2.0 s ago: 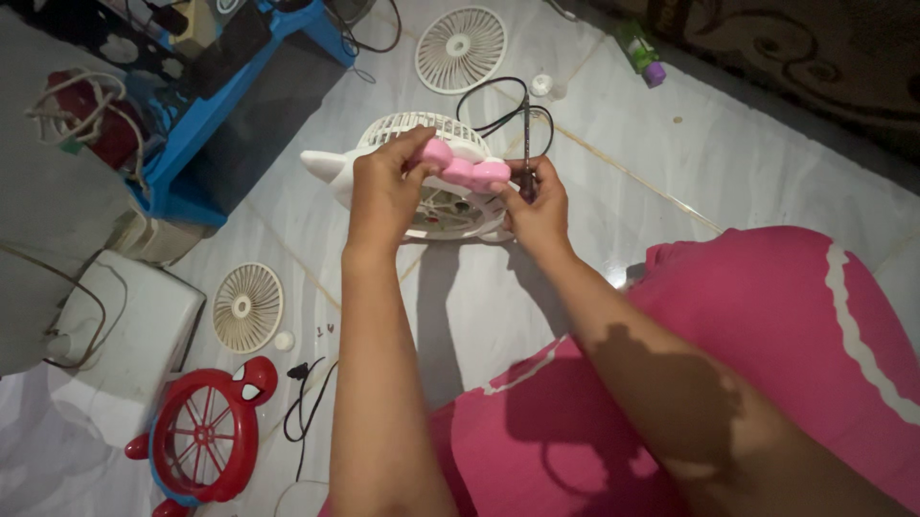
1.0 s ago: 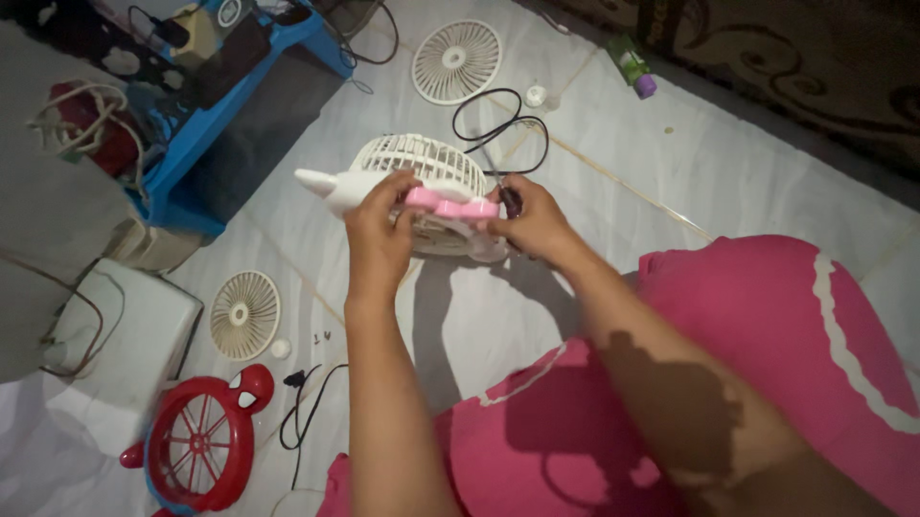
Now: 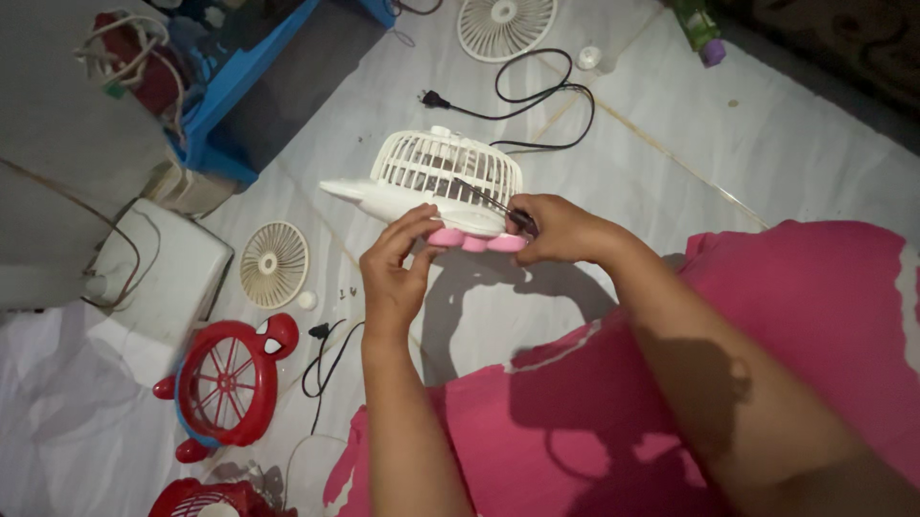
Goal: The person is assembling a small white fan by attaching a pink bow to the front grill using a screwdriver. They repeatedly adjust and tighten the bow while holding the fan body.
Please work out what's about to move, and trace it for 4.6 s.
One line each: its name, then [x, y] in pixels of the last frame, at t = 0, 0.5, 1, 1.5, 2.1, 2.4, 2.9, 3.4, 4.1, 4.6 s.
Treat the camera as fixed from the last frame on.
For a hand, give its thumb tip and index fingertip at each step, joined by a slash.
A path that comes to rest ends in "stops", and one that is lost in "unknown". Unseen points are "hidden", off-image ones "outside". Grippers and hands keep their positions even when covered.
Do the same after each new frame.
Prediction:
white cat-shaped fan: [436, 192] [456, 169] [450, 175] stops
pink plastic bow: [473, 243] [487, 168] [493, 203] [489, 242] [477, 188] [495, 197] [523, 158] [530, 149] [526, 159] [537, 151]
dark-handled screwdriver: [509, 214] [551, 145] [548, 160] [515, 167] [512, 178] [523, 176] [584, 144] [595, 134] [606, 140] [625, 139]
left hand: [439, 247]/[437, 219] [456, 167]/[453, 135] [454, 205]/[452, 185] [438, 247]/[437, 236] [505, 225]/[500, 211] [468, 201]/[436, 181] [483, 154]/[469, 146] [483, 145]/[472, 143] [488, 155]/[472, 127] [493, 148]/[481, 131]
right hand: [519, 264]/[512, 231] [526, 196]/[544, 174] [530, 205]/[544, 180] [514, 212]/[502, 186] [514, 211]/[525, 208] [527, 211]/[548, 207] [558, 154]/[563, 158] [569, 138]/[572, 145] [566, 170]/[589, 153] [583, 155]/[602, 146]

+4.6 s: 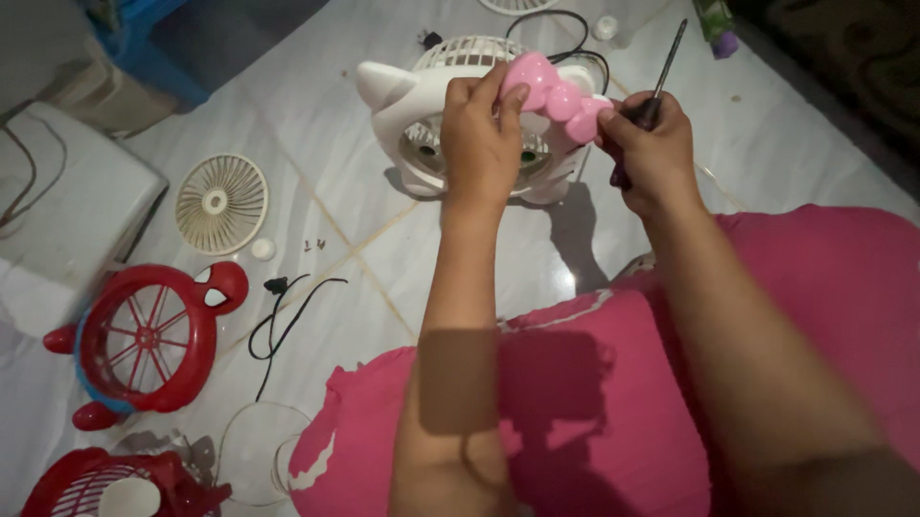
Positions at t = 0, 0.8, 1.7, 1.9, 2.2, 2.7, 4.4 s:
white cat-shaped fan: [477, 115] [477, 115] [477, 115] [477, 115] [477, 115] [483, 109] [442, 151]
pink plastic bow: [562, 101] [581, 117] [548, 120] [557, 122] [556, 121] [541, 113] [419, 149]
dark-handled screwdriver: [654, 101] [606, 84] [620, 96] [623, 97] [610, 106] [615, 97] [475, 164]
left hand: [520, 88]/[505, 66] [580, 129]/[569, 83] [497, 146]/[500, 105] [502, 143]/[511, 113] [521, 132]/[514, 86] [498, 113]/[490, 69] unknown
right hand: [606, 112]/[627, 106] [570, 146]/[577, 101] [586, 142]/[604, 130] [595, 140]/[607, 124] [592, 138]/[603, 121] [571, 144]/[589, 111] [443, 183]/[457, 122]

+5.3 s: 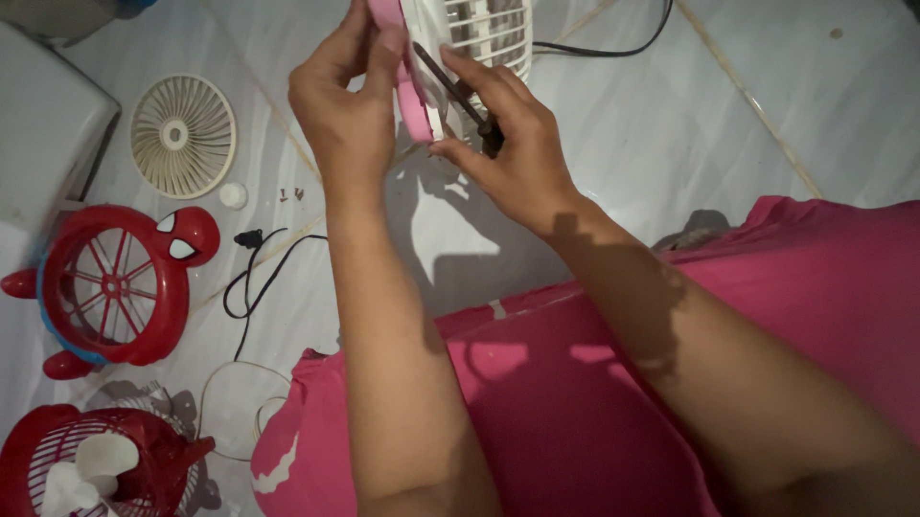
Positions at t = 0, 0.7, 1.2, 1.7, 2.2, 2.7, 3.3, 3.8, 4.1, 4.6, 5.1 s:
white cat-shaped fan: [467, 43] [466, 46] [443, 48] outside outside outside [409, 2] outside outside outside outside
pink plastic bow: [402, 69] [406, 73] [373, 43] [402, 36] [456, 8] outside outside outside outside [375, 3] [303, 10]
dark-handled screwdriver: [469, 109] [468, 108] [472, 60] outside outside outside outside outside outside outside outside
left hand: [392, 34]/outside [397, 35]/outside [403, 81]/outside [438, 87]/outside [468, 83]/outside [449, 64]/outside [448, 63]/outside [436, 64]/[385, 8] [450, 56]/outside [425, 52]/outside [362, 48]/[305, 6]
right hand: [430, 153]/[444, 49] [428, 155]/[446, 52] [468, 103]/[428, 46] [456, 11]/outside outside outside outside outside outside outside outside

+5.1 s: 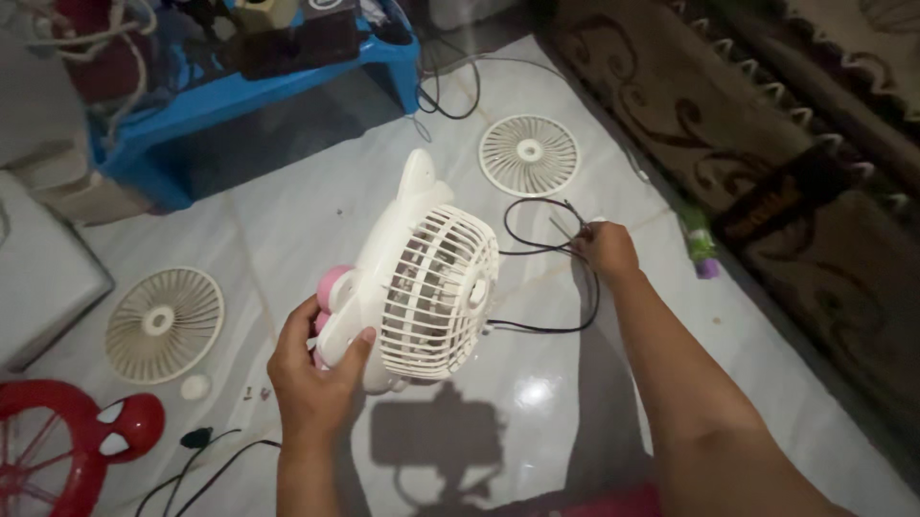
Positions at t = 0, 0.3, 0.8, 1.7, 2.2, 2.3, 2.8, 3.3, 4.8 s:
white cat-shaped fan: [417, 287] [408, 285] [379, 300] [354, 313] [367, 301] [367, 301] [364, 315] [366, 337] [368, 338]
pink plastic bow: [329, 299] [321, 308] [288, 310] [267, 319] [276, 318] [276, 319] [271, 322] [280, 319] [282, 317]
dark-handled screwdriver: [578, 241] [562, 236] [504, 185] [295, 266] [260, 322] [254, 334] [331, 279] [349, 334] [342, 333]
left hand: [369, 328]/[330, 294] [363, 328]/[324, 293] [330, 334]/[286, 299] [296, 345]/[282, 319] [293, 336]/[282, 311] [294, 331]/[286, 313] [316, 340]/[287, 308] [320, 348]/[287, 310] [322, 351]/[291, 311]
right hand: [576, 245]/[581, 240] [570, 236]/[572, 233] [469, 203]/[470, 188] [289, 291]/[292, 276] [273, 333]/[257, 305] [270, 341]/[250, 311] [340, 312]/[321, 275] [371, 358]/[362, 327] [370, 355]/[351, 325]

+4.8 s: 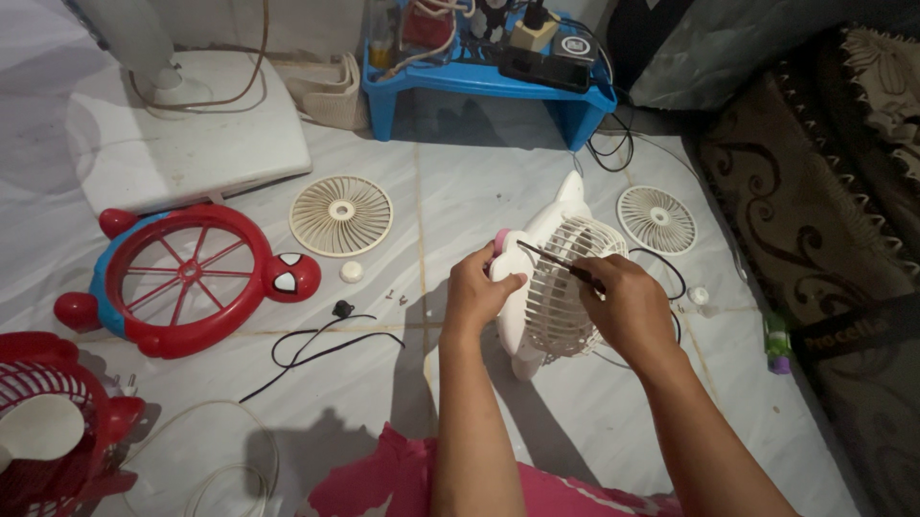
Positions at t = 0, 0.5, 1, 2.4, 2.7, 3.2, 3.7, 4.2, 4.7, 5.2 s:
right hand: [583, 288]/[577, 263] [582, 295]/[600, 256] [596, 290]/[611, 248] [613, 283]/[625, 234] [628, 261]/[635, 232] [618, 276]/[637, 233] [611, 283]/[630, 239] [601, 287]/[628, 244] [619, 271]/[628, 255] [611, 276]/[623, 257]

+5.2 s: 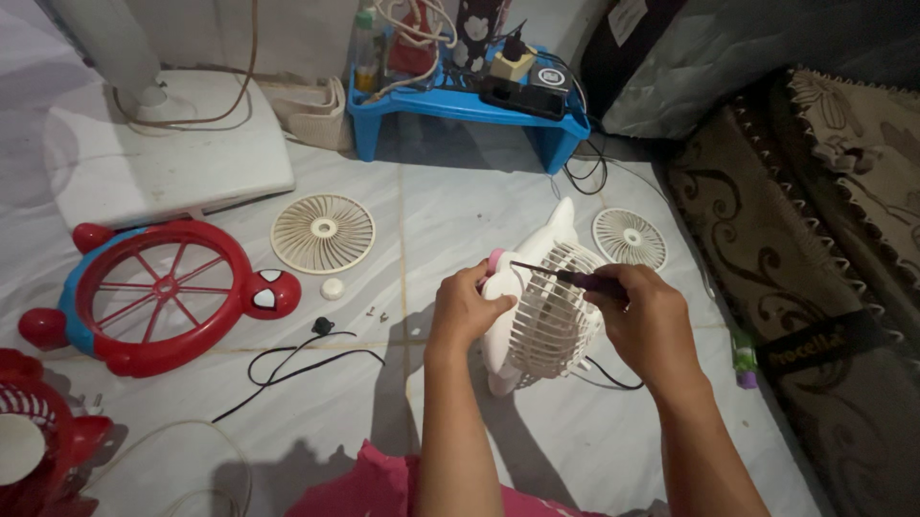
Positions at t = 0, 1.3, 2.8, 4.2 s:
pink plastic bow: [494, 261] [495, 261] [470, 262] [478, 256]
dark-handled screwdriver: [561, 274] [561, 285] [649, 330] [642, 327]
left hand: [513, 302]/[493, 262] [513, 303]/[491, 264] [492, 300]/[469, 275] [500, 295]/[474, 270]
right hand: [589, 293]/[601, 274] [596, 294]/[590, 278] [658, 334]/[658, 335] [645, 337]/[652, 340]

